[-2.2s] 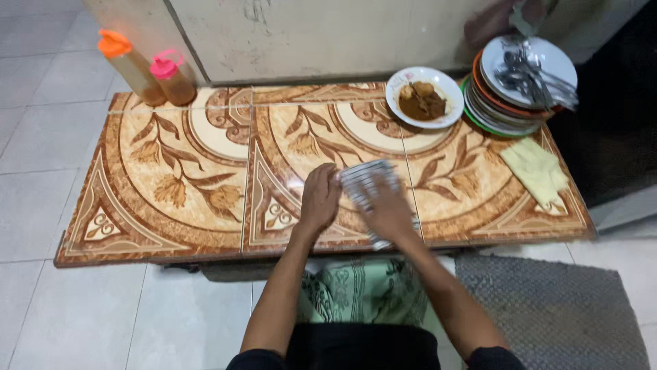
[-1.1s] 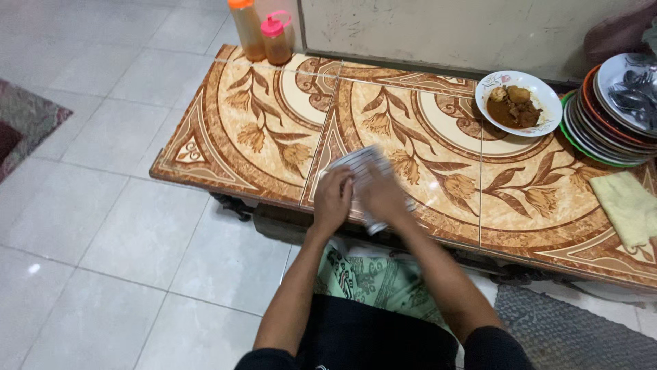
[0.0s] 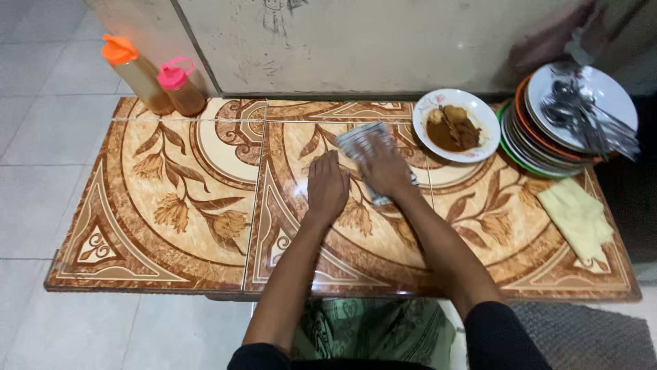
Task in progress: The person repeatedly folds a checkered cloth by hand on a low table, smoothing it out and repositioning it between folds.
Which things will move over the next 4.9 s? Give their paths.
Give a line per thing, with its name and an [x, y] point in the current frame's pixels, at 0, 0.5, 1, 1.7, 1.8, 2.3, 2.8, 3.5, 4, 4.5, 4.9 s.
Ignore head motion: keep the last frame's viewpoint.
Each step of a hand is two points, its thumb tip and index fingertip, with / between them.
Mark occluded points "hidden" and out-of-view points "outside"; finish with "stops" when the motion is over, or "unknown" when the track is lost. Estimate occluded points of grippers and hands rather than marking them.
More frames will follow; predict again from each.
checkered cloth: [375, 159] [314, 131] [350, 211] [400, 217] [400, 218] [350, 217] [272, 218] [260, 220] [259, 222] [273, 215] [376, 237]
white bowl of curry: [456, 125] [456, 125] [456, 125] [464, 131] [462, 132] [380, 132] [199, 142] [125, 148] [118, 147] [130, 158] [130, 158]
left hand: [347, 170]/[334, 152] [331, 160]/[312, 145] [354, 185]/[355, 181] [437, 229]/[418, 197] [437, 230]/[415, 195] [386, 230]/[361, 186] [294, 228]/[268, 191] [285, 228]/[261, 188] [284, 230]/[260, 189] [237, 208]/[235, 190] [264, 214]/[264, 208]
right hand: [358, 162]/[357, 141] [294, 141]/[290, 117] [355, 224]/[344, 202] [472, 157]/[461, 157] [472, 159]/[461, 158] [407, 154]/[396, 155] [244, 149]/[240, 155] [173, 154]/[170, 160] [169, 153]/[170, 160] [254, 200]/[256, 185] [359, 240]/[359, 209]

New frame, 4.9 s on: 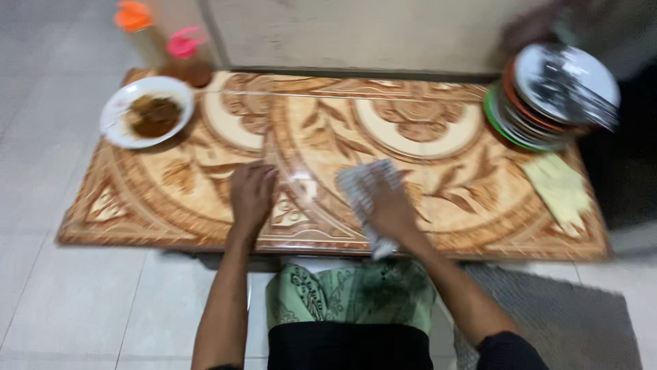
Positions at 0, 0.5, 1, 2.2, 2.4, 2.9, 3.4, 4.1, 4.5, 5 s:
checkered cloth: [374, 202] [402, 220] [436, 216] [411, 255] [473, 255] [300, 239] [398, 206] [399, 143] [408, 121] [402, 123]
left hand: [271, 175]/[271, 169] [390, 192]/[386, 178] [397, 192]/[392, 178] [416, 232]/[416, 214] [396, 237]/[399, 229] [313, 226]/[310, 224] [346, 214]/[340, 198] [381, 148]/[367, 133] [380, 133]/[370, 122] [385, 128]/[361, 110]
right hand: [358, 206]/[358, 177] [381, 216]/[390, 188] [421, 205]/[426, 184] [405, 259]/[404, 240] [461, 260]/[468, 238] [282, 252]/[287, 229] [376, 192]/[382, 171] [380, 128]/[386, 110] [388, 107]/[396, 89] [376, 115]/[381, 95]

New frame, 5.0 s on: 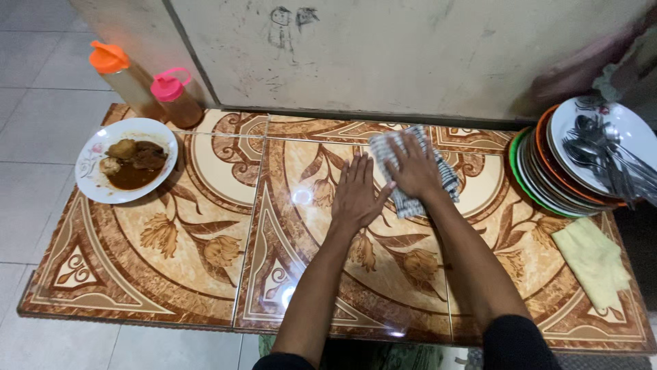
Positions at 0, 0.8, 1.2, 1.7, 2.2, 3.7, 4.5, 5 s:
checkered cloth: [414, 170] [387, 162] [377, 153] [374, 152] [351, 146] [366, 154] [406, 203] [337, 199]
left hand: [394, 182]/[367, 156] [398, 185]/[365, 149] [394, 181]/[366, 147] [392, 179]/[365, 145] [386, 173]/[360, 141] [349, 154]/[329, 140] [357, 191]/[359, 181] [280, 226]/[283, 224]
right hand: [384, 160]/[390, 135] [364, 165]/[366, 140] [351, 158]/[350, 126] [349, 150]/[345, 122] [326, 156]/[318, 128] [334, 149]/[334, 124] [367, 185]/[374, 156] [308, 189]/[306, 160]

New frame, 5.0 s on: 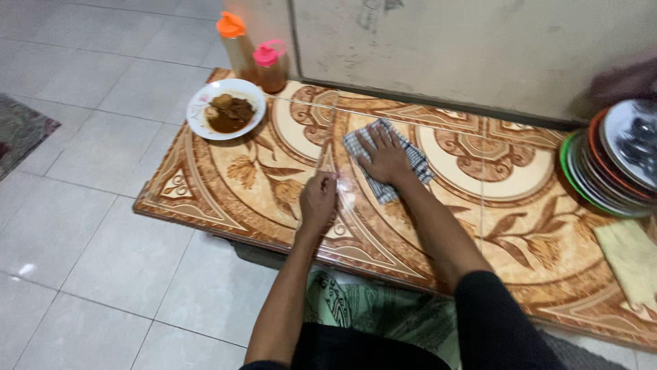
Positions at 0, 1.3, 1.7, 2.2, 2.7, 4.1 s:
checkered cloth: [387, 159] [392, 227] [363, 217] [373, 214] [385, 222] [378, 210]
left hand: [333, 177]/[334, 178] [329, 190]/[327, 181] [333, 196]/[333, 186] [335, 202]/[331, 192] [338, 208]/[324, 192] [329, 224]/[329, 212]
right hand: [358, 157]/[359, 133] [456, 176]/[455, 166] [339, 220]/[341, 189] [349, 213]/[353, 184] [397, 204]/[401, 203] [352, 200]/[359, 177]

